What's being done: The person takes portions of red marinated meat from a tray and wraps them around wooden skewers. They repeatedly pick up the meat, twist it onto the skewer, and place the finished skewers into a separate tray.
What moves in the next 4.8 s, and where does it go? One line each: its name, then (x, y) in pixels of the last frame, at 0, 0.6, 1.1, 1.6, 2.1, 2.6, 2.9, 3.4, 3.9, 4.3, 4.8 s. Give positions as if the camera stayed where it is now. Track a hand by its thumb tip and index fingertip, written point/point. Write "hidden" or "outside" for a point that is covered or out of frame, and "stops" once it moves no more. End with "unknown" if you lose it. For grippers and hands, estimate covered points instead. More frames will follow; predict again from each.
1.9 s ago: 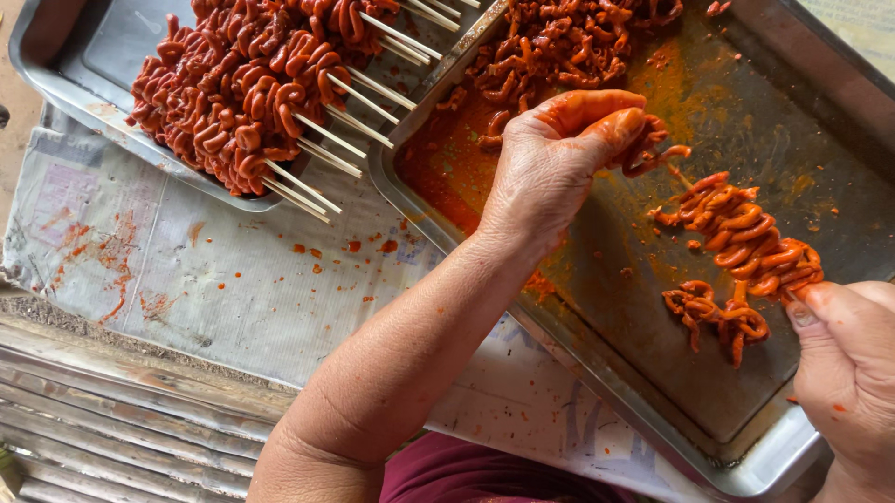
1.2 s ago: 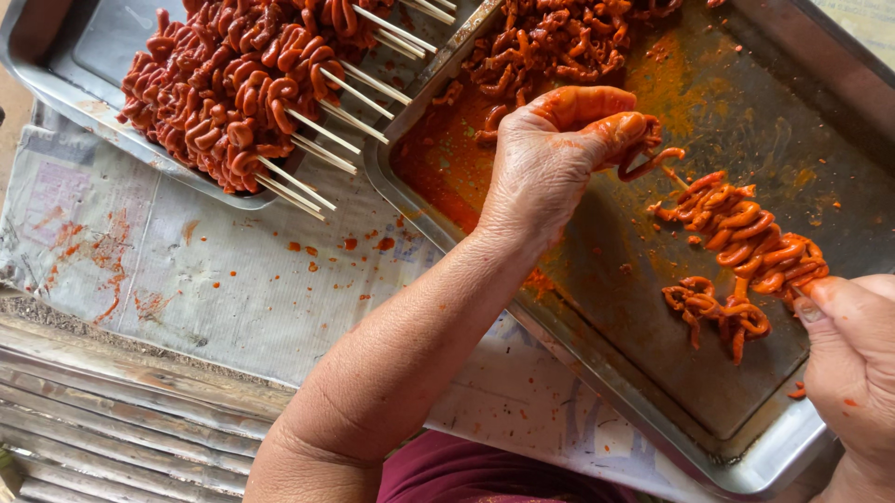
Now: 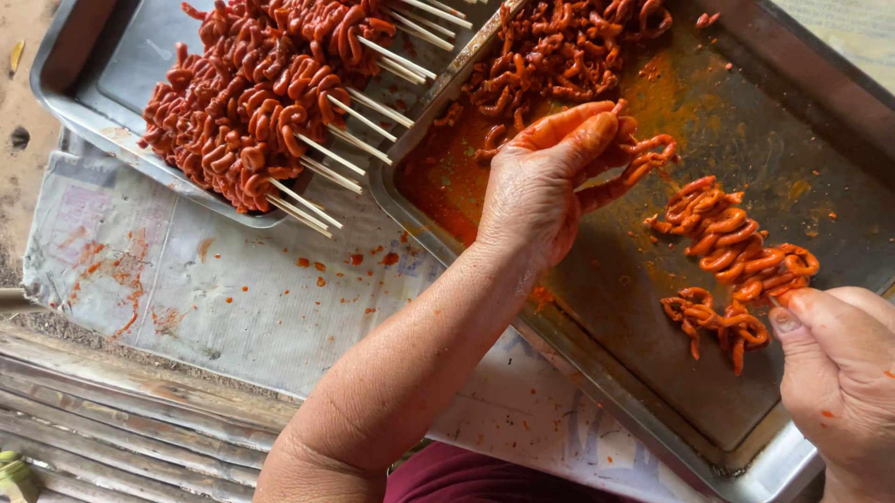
wooden skewer with red meat: (730, 242) (728, 234) (722, 239) (715, 251) (707, 262) (738, 237) (768, 248) (850, 199) outside outside outside
short red meat strand: (646, 154) (650, 147) (656, 158) (672, 193) (661, 196) hidden hidden hidden hidden hidden hidden
curled red meat strand: (800, 261) (800, 261) (800, 261) (800, 261) (800, 261) (800, 261) (800, 261) (800, 261) (800, 261) (759, 265) (736, 205)
left hand: (605, 115)/(619, 107) (621, 129)/(624, 113) (627, 134)/(647, 129) (676, 211)/(682, 192) (661, 208)/(663, 194) (665, 202)/(710, 161) (711, 210)/(740, 179) (660, 190)/(673, 174) (764, 288)/(781, 281) (787, 337)/(778, 322) (799, 200)/(790, 210)
right hand: (784, 315)/(787, 308) (782, 315)/(787, 308) (772, 310)/(773, 305) (766, 316)/(778, 307) (758, 323)/(762, 307) (788, 320)/(782, 307) (837, 338)/(801, 326) (894, 313)/(866, 304) outside outside outside

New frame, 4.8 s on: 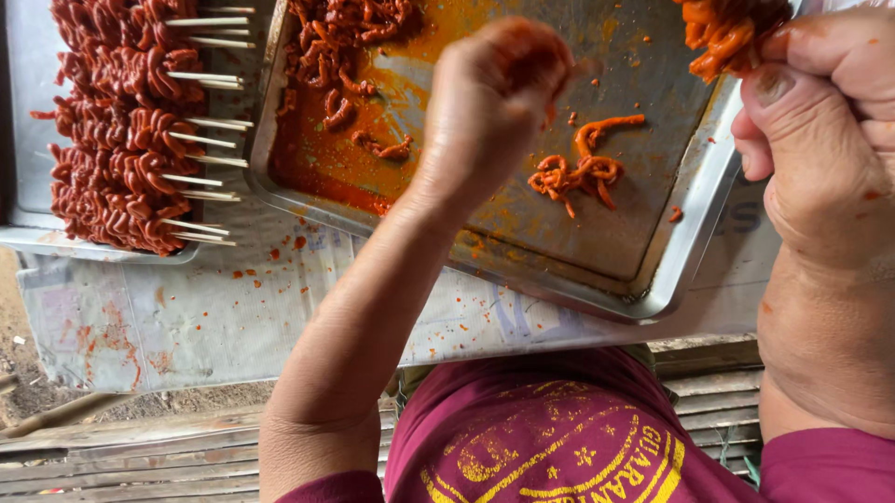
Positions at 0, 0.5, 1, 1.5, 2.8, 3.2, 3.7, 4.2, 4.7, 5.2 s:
wooden skewer with red meat: (727, 31) (632, 32) (576, 62) (542, 105) (527, 103) (536, 90) (532, 111) (533, 106) (542, 102) (547, 88)
curled red meat strand: (543, 77) (483, 134) (408, 105) (396, 96) (418, 69) (437, 45) (397, 40) (405, 42) (411, 42) (444, 25)
left hand: (570, 52)/(570, 64) (466, 80)/(487, 59) (394, 64)/(403, 40) (345, 44)/(366, 27) (395, 44)/(394, 7) (400, 34)/(450, 59) (351, 44)/(376, 24) (368, 43)/(389, 31) (374, 48)/(394, 37) (369, 34)/outside
right hand: (776, 76)/(765, 73) (696, 91)/(687, 109) (644, 140)/(644, 134) (612, 153)/(614, 149) (608, 153)/(600, 149) (605, 145)/(599, 142) (600, 154)/(602, 152) (602, 148)/(605, 146) (614, 145)/(609, 138) (614, 148)/(610, 145)

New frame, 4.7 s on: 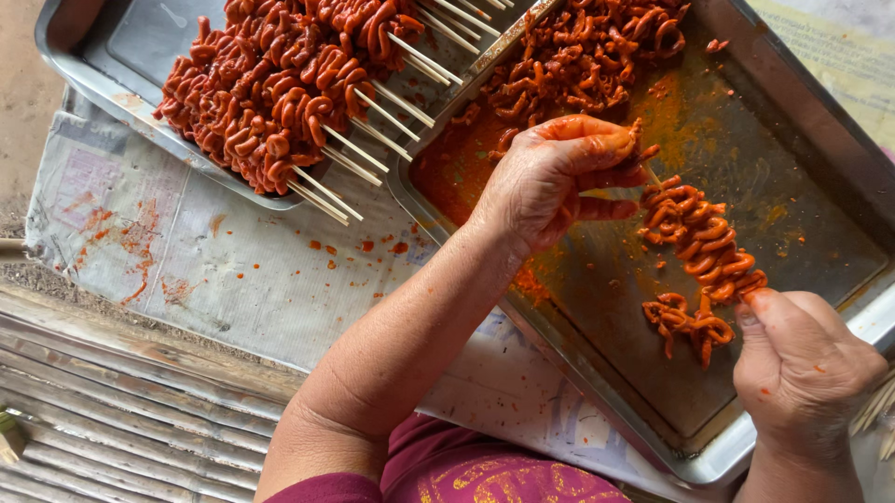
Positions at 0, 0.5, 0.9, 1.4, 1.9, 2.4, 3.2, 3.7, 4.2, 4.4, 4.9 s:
curled red meat strand: (636, 147) (661, 146) (650, 154) (625, 159) (626, 160) (640, 162) (636, 162) (635, 165) (636, 166) (636, 166) (636, 176)
left hand: (615, 139)/(626, 136) (635, 134)/(638, 101) (627, 138)/(637, 120) (616, 142)/(619, 125) (620, 150)/(624, 139) (627, 161)/(635, 127) (605, 130)/(638, 138) (609, 142)/(610, 122) (616, 148)/(617, 127) (624, 155)/(622, 126) (620, 152)/(642, 134)
right hand: (750, 306)/(753, 300) (756, 311)/(755, 307) (752, 309)/(752, 304) (748, 307)/(749, 302) (744, 316)/(747, 308) (742, 314)/(743, 311) (740, 315)/(742, 305) (735, 315)/(742, 307) (737, 316)/(742, 310) (735, 320)/(740, 314) (742, 325)/(744, 316)

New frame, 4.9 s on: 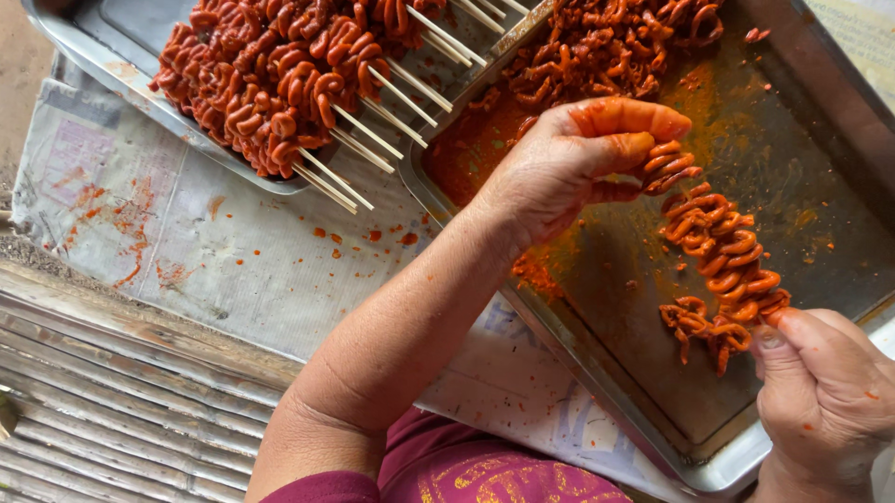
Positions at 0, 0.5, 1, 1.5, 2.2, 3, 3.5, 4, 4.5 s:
wooden skewer with red meat: (722, 250) (714, 240) (706, 249) (700, 244) (706, 252) (725, 234) (714, 243) (832, 224) (853, 245)
left hand: (654, 139)/(678, 121) (648, 130)/(643, 109) (646, 132)/(653, 113) (655, 149)/(671, 139) (675, 187)/(678, 170) (674, 207)/(696, 191) (659, 208)/(676, 204) (617, 116)/(660, 45) (624, 182)/(644, 141)
right hand: (768, 328)/(771, 318) (761, 322)/(765, 316) (750, 331)/(754, 325) (742, 323)/(748, 317) (742, 323)/(750, 318) (759, 325)/(763, 318) (751, 326)/(760, 325) (843, 337)/(837, 327) (858, 330)/(854, 321)

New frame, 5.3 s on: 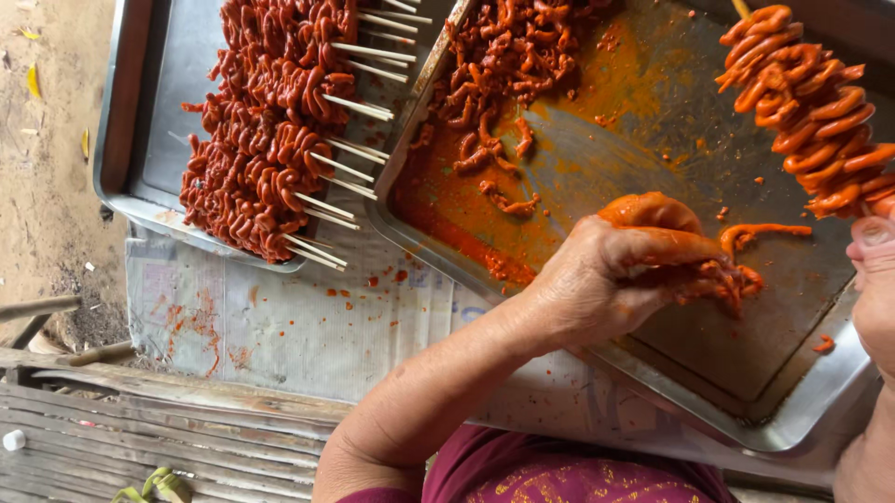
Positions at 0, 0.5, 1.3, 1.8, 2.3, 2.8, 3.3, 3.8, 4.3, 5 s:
wooden skewer with red meat: (805, 112) (826, 117) (841, 142) (876, 150) (828, 154) (852, 148) (851, 162) (853, 173) (878, 177) (822, 164)
tangled clump of red meat: (716, 282) (711, 300) (671, 290) (669, 162) (637, 181) (612, 256) stops
long red meat strand: (758, 232) (758, 232) (758, 232) (758, 232) (758, 232) (758, 232) (774, 244) (731, 222) (767, 248) (725, 227)
left hand: (705, 293)/(712, 275) (552, 231)/(571, 222) (639, 298)/(646, 297) (635, 193)/(668, 166) (631, 181)/(650, 162) (589, 213)/(612, 200) (713, 258)/(725, 244) (713, 226)/(715, 222) (716, 184)/(733, 163) (688, 230)/(686, 222)
right hand: (877, 242)/(854, 242) outside/(887, 232) outside/(883, 225) outside (872, 220)/(862, 227) outside/(891, 215) outside/(893, 231) outside/(894, 235) outside/(887, 237) outside/(889, 236)

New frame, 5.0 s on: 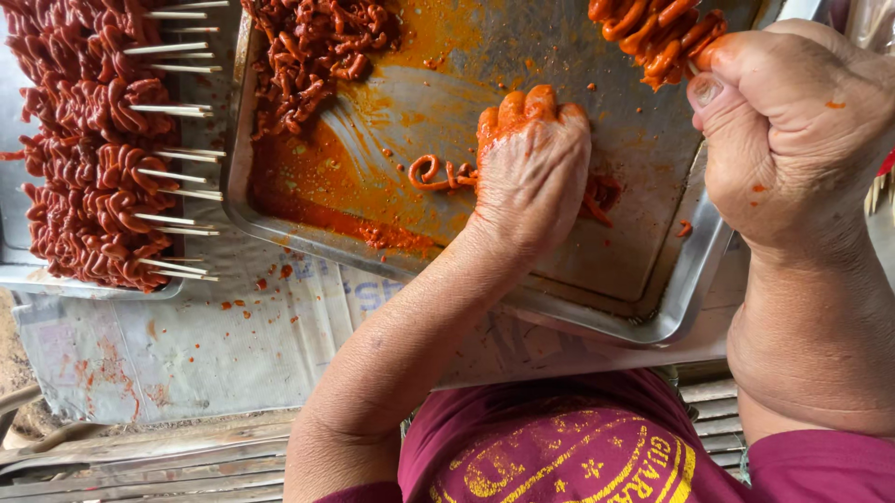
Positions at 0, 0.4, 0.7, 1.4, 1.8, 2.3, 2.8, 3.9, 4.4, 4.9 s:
wooden skewer with red meat: (654, 31) (659, 29) (659, 27) (668, 25) (628, 1) (562, 84) (555, 103) (553, 94) (540, 90) (536, 89)
long red meat strand: (577, 125) (568, 121) (579, 154) (563, 139) (497, 96) (410, 90) (397, 86) (429, 64) (413, 45) (398, 37)
left hand: (564, 140)/(561, 132) (558, 93)/(557, 81) (505, 67)/(511, 50) (539, 142)/(536, 132) (468, 102)/(495, 73) (391, 71)/(418, 53) (377, 58)/(413, 51) (428, 63)/(450, 43) (395, 56)/(423, 31) (387, 51)/(415, 36)
right hand: (750, 89)/(731, 93) (750, 94)/(731, 94) (752, 97)/(733, 97) (749, 111)/(731, 103) (728, 121)/(726, 119) (656, 164)/(654, 147) (646, 168)/(643, 155) (642, 154)/(640, 144) (630, 152)/(627, 149) (629, 145)/(632, 141)

